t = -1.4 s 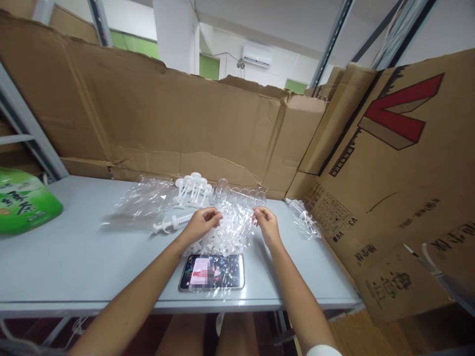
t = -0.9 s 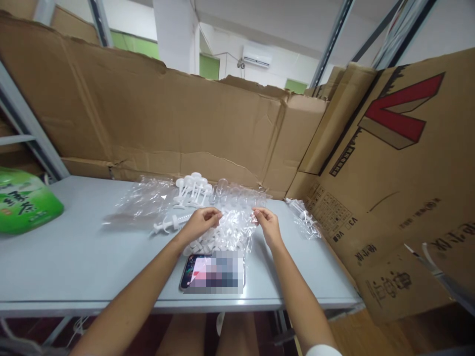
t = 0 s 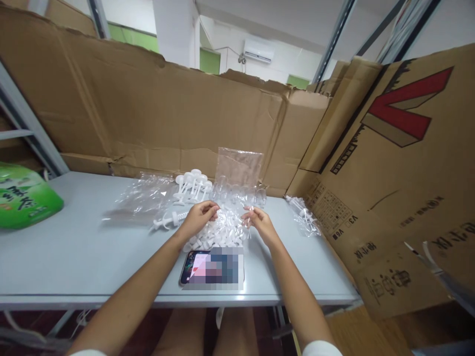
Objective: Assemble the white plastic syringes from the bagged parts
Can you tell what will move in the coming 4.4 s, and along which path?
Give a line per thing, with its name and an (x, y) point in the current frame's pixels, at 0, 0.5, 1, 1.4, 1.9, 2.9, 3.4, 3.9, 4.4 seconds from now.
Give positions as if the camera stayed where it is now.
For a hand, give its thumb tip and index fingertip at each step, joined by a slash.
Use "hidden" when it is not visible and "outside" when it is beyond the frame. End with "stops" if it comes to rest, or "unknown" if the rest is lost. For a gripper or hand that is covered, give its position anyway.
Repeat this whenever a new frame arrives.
clear plastic bag: (237, 184) (242, 183) (224, 183) (228, 194) (235, 211) (231, 208) (232, 208) (232, 212) (231, 213)
left hand: (220, 209)/(219, 211) (222, 211)/(221, 212) (218, 205)/(213, 196) (220, 209)/(211, 191) (226, 216)/(229, 208) (220, 208)/(210, 205) (220, 208)/(213, 201) (223, 211)/(217, 194) (226, 216)/(225, 197)
right hand: (250, 211)/(245, 210) (250, 210)/(246, 212) (247, 219)/(256, 194) (244, 218)/(248, 201) (252, 210)/(252, 212) (247, 212)/(251, 213) (247, 214)/(252, 210) (245, 216)/(250, 209) (239, 216)/(249, 203)

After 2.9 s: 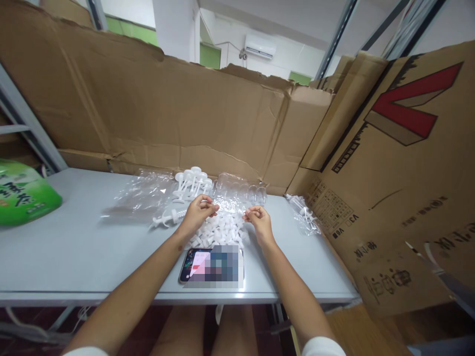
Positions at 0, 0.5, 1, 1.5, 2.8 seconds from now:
left hand: (220, 206)/(210, 202) (220, 206)/(213, 199) (223, 209)/(217, 192) (226, 214)/(226, 195) (220, 205)/(222, 193)
right hand: (247, 210)/(251, 211) (247, 212)/(253, 208) (246, 214)/(251, 207) (239, 214)/(249, 201) (246, 210)/(250, 198)

